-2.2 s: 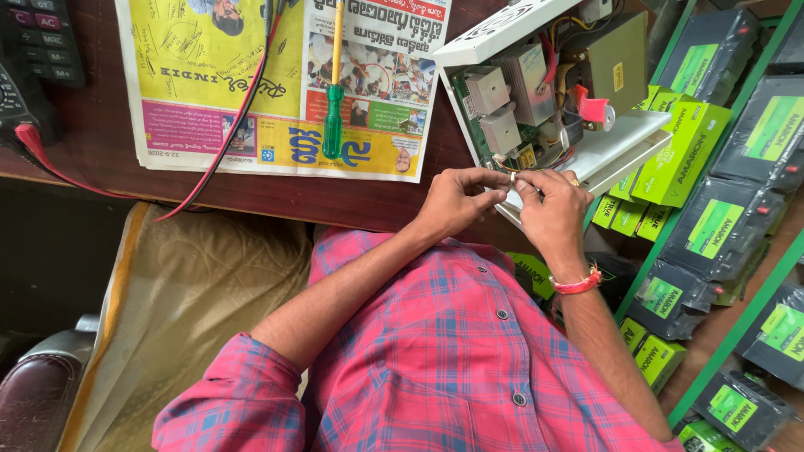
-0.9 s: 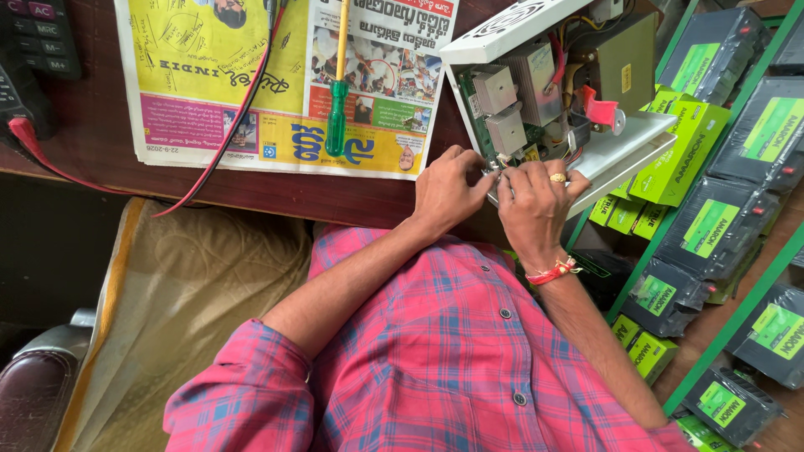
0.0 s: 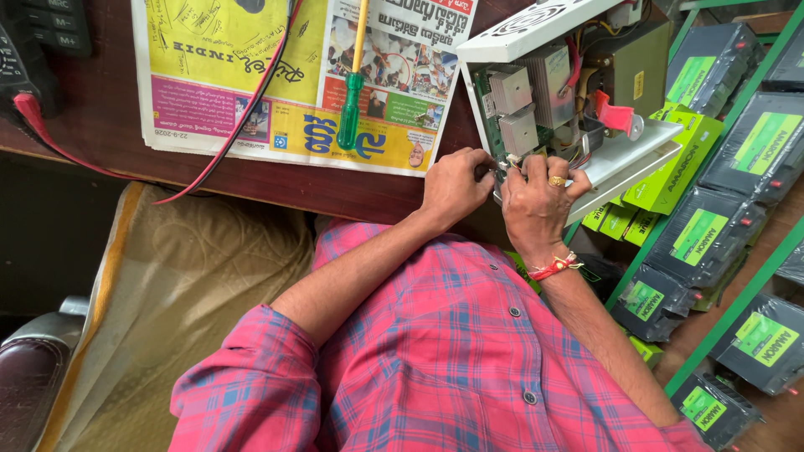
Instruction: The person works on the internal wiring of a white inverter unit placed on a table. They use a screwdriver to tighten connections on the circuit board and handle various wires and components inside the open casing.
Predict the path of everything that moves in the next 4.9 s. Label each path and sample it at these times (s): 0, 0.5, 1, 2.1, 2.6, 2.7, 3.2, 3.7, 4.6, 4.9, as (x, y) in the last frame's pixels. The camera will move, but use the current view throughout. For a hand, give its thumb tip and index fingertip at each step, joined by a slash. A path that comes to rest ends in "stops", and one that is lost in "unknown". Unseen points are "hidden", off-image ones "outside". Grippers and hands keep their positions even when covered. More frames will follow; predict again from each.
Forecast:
multicoloured wire bundle with white connector: (525, 164) (521, 163) (517, 158) (511, 151) (513, 149) (513, 150) (511, 146) (513, 146) (522, 157) (526, 164)
left hand: (490, 174)/(491, 166) (488, 173)/(490, 165) (489, 169)/(489, 161) (483, 158)/(483, 153) (484, 160)/(483, 154) (484, 161)/(483, 155) (484, 161)/(483, 154) (485, 156)/(483, 150) stops
right hand: (508, 177)/(512, 178) (505, 174)/(510, 175) (501, 167)/(505, 169) (499, 163)/(505, 165) (495, 163)/(502, 163) (496, 162)/(503, 162) (495, 159)/(500, 160) (498, 168)/(505, 158) (511, 183)/(518, 169) (541, 178)/(544, 163)

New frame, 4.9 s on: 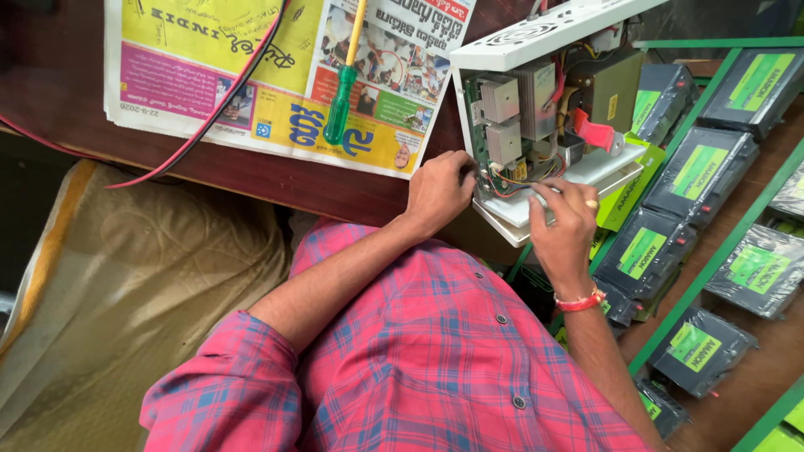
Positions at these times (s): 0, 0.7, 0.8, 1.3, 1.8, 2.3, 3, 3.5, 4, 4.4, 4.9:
multicoloured wire bundle with white connector: (516, 185) (512, 192) (511, 193) (516, 201) (523, 207) (529, 214) (543, 220) (540, 228) (533, 238) (539, 243) (562, 234)
left hand: (473, 172)/(470, 165) (471, 186)/(472, 178) (480, 193)/(480, 184) (491, 197)/(476, 195) (484, 193)/(472, 189) (479, 194)/(465, 189) (485, 221)/(476, 218) (512, 240)/(511, 225) (507, 248)/(505, 231) (495, 256)/(507, 227) (526, 226)/(533, 209)
right hand: (530, 200)/(534, 186) (518, 201)/(521, 189) (518, 202)/(522, 190) (523, 210)/(526, 199) (527, 212)/(531, 203) (528, 223)/(535, 214) (540, 253)/(556, 225) (557, 220)/(569, 199) (549, 215)/(565, 209) (567, 216)/(574, 221) (563, 221)/(637, 197)

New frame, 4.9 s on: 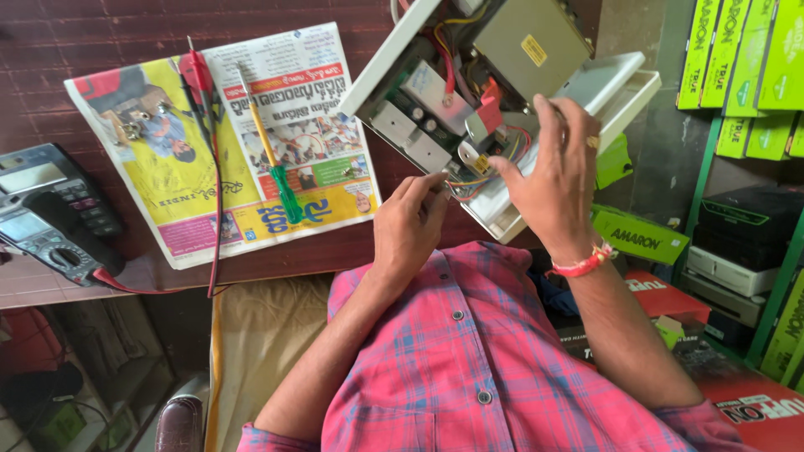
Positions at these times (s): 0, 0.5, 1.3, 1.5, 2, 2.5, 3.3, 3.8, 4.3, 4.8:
flat red strap with metal lug: (487, 116) (482, 106) (482, 101) (481, 100) (478, 107) stops
small metal bolt: hidden hidden hidden hidden hidden hidden hidden (123, 116) (100, 117) hidden
left hand: (446, 193)/(444, 174) (433, 87)/(425, 55) (444, 59)/(436, 45) (443, 59)/(432, 47) (445, 96)/(441, 76) (287, 198)/(276, 190) (123, 120)/(94, 98) (136, 115)/(126, 114) (102, 122)/(88, 113) (264, 134)/(252, 105)
right hand: (491, 161)/(534, 98) (464, 144)/(482, 79) (463, 144)/(480, 84) (464, 143)/(480, 83) (471, 142)/(478, 86) (492, 176)/(501, 158) (446, 241)/(447, 232) (434, 231)/(433, 221) (433, 222)/(432, 211) (439, 214)/(440, 204)

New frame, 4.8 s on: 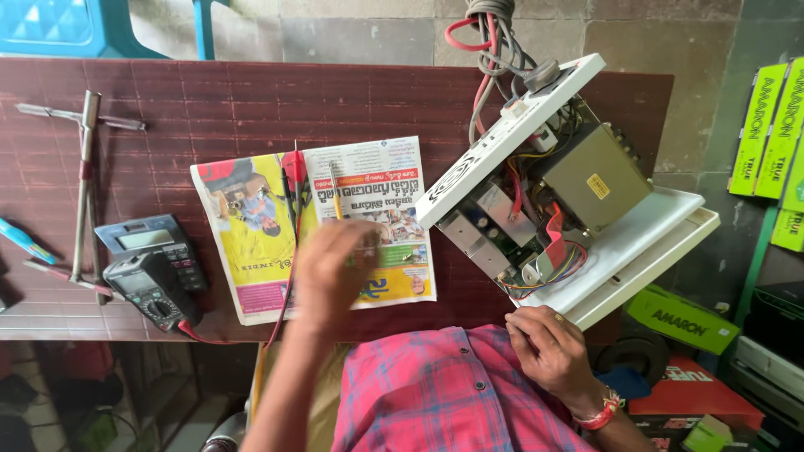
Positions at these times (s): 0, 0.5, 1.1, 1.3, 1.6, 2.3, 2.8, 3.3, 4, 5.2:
left hand: (371, 245)/(369, 226) (497, 208)/(503, 187) (526, 183)/(522, 192) (526, 178)/(523, 182) (510, 177)/(506, 177) (484, 173)/(482, 176) (487, 173)/(483, 174) (479, 174)/(474, 181) (475, 173)/(471, 179) (474, 179)/(469, 178)
right hand: (510, 324)/(513, 317) (518, 319)/(522, 310) (534, 328)/(540, 314) (571, 332)/(579, 320) (621, 330)/(630, 320) (651, 309)/(666, 301) (659, 307)/(674, 298) (677, 296)/(687, 290) (663, 308)/(674, 304) (656, 312)/(667, 307)

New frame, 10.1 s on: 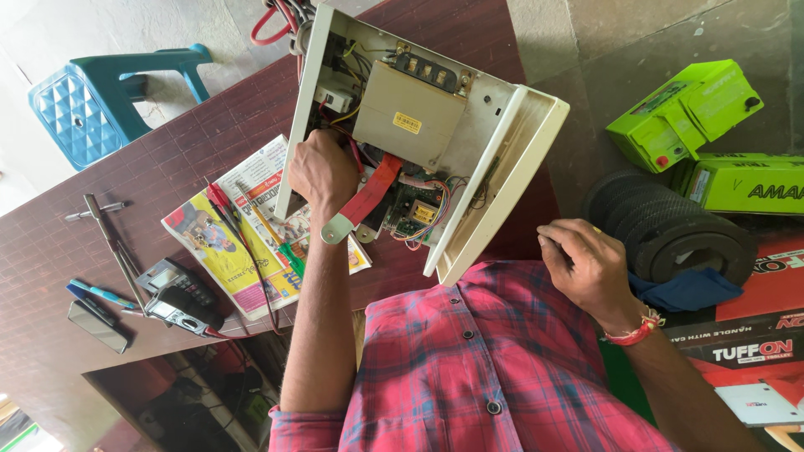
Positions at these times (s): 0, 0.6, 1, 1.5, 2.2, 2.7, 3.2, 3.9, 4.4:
left hand: (334, 152)/(341, 145) (334, 143)/(336, 149) (333, 146)/(336, 148) (335, 146)/(339, 147) (339, 148)/(343, 146) (339, 151)/(343, 152) (340, 148)/(343, 148) (349, 134)/(352, 136) (227, 216)/(225, 203)
right hand: (543, 235)/(545, 229) (544, 235)/(546, 229) (544, 236)/(545, 230) (540, 236)/(542, 230) (540, 237)/(542, 232) (540, 239)/(542, 233) (541, 247)/(544, 241) (535, 298)/(539, 292) (486, 320)/(485, 313)

